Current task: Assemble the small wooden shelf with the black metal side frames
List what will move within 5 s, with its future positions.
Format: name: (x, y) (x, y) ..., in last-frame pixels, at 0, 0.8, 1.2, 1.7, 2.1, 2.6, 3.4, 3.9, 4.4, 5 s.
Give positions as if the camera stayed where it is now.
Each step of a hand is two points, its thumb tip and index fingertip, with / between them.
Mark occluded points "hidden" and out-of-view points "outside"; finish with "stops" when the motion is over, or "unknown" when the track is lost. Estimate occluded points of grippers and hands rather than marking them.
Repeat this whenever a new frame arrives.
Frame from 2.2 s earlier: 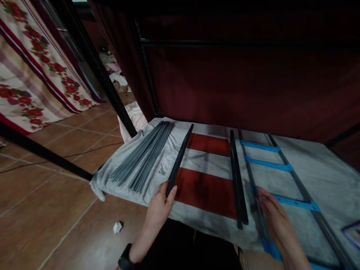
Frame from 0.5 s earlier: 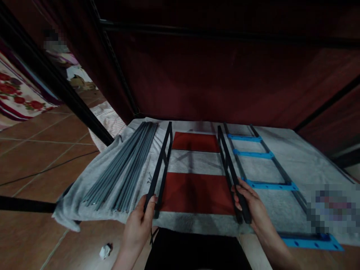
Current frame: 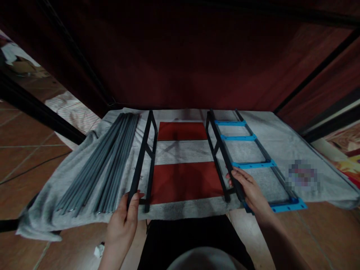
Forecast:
large red-brown wooden board: (185, 181) (185, 181) (185, 181) (185, 181) (181, 184) (186, 185) (183, 202) (187, 210) (187, 210) (176, 221)
left hand: (138, 196)/(140, 194) (134, 197)/(139, 195) (134, 198)/(138, 195) (136, 196)/(141, 195) (134, 197)/(141, 195) (135, 197)/(142, 196) (131, 196)/(138, 187) (126, 192)/(144, 190) (113, 200)/(140, 185) (126, 203)/(127, 190)
right hand: (231, 172)/(229, 170) (238, 177)/(237, 164) (244, 188)/(229, 173) (208, 173)/(203, 165) (193, 166)/(193, 164) (193, 167)/(194, 165) (203, 185)/(201, 183) (206, 199)/(202, 199) (195, 208)/(184, 192) (158, 212)/(138, 195)

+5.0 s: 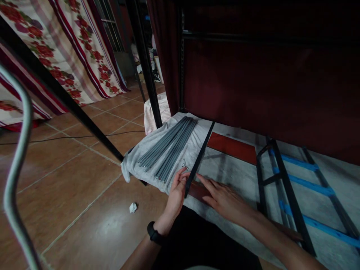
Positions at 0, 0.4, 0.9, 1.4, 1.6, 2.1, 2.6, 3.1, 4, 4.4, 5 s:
large red-brown wooden board: (232, 208) (225, 213) (217, 210) (214, 211) (213, 214) (199, 213) (197, 215) (209, 218) (223, 219) (221, 218) (214, 216)
left hand: (186, 178)/(186, 170) (177, 178)/(180, 176) (183, 168)/(186, 168) (183, 170)/(186, 171) (183, 170)/(187, 171) (180, 178)/(183, 178) (178, 178)/(186, 180) (182, 178)/(188, 181) (188, 180)/(187, 179) stops
right hand: (206, 198)/(197, 176) (199, 193)/(188, 177) (198, 194)/(188, 178) (199, 193)/(188, 178) (199, 194)/(188, 178) (200, 189)/(189, 178) (200, 190)/(191, 176) (200, 189)/(192, 180) (198, 189)/(192, 185) stops

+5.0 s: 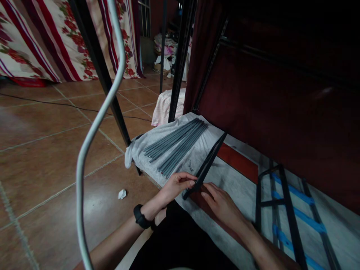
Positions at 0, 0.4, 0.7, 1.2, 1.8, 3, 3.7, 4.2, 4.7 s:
large red-brown wooden board: (232, 227) (231, 227) (232, 226) (236, 226) (241, 228) (244, 228) (238, 226) (233, 231) (234, 230)
left hand: (197, 183)/(198, 181) (196, 183)/(198, 180) (197, 182)/(195, 182) (198, 182)/(197, 180) (201, 181)/(196, 182) (198, 181)/(195, 182) (185, 191)/(188, 193) (184, 191)/(188, 194) (189, 192)/(190, 189)
right hand: (204, 193)/(198, 189) (204, 194)/(197, 188) (203, 193)/(198, 189) (212, 199)/(209, 188) (228, 218)/(222, 201) (227, 218)/(223, 202) (203, 192)/(199, 173) (202, 189)/(197, 182) (204, 189)/(199, 182)

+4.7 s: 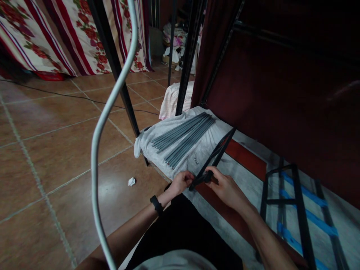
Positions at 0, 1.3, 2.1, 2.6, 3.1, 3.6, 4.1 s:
large red-brown wooden board: (236, 221) (237, 221) (241, 224) (241, 222) (242, 220) (243, 221) (245, 221)

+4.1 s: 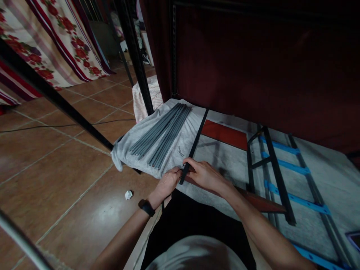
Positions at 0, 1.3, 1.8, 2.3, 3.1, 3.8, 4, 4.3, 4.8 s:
black metal side frame: (265, 167) (268, 167) (262, 167) (263, 167) (279, 171) (267, 166) (265, 166) (262, 164) (263, 164)
right hand: (187, 173)/(182, 167) (297, 216)/(288, 207) (278, 221)/(274, 212) (289, 220)/(284, 212) (319, 244)/(295, 224) (301, 215)/(290, 208) (303, 215)/(289, 206) (304, 215)/(292, 205) (307, 217)/(293, 207)

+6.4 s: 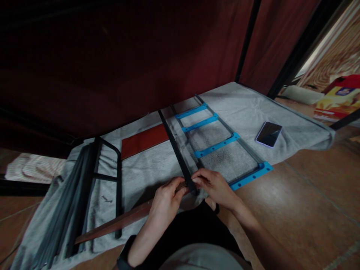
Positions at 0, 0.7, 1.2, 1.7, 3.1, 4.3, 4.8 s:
left hand: (184, 188)/(188, 185) (183, 188)/(188, 186) (181, 189)/(187, 181) (183, 190)/(190, 172) (181, 190)/(187, 183) stops

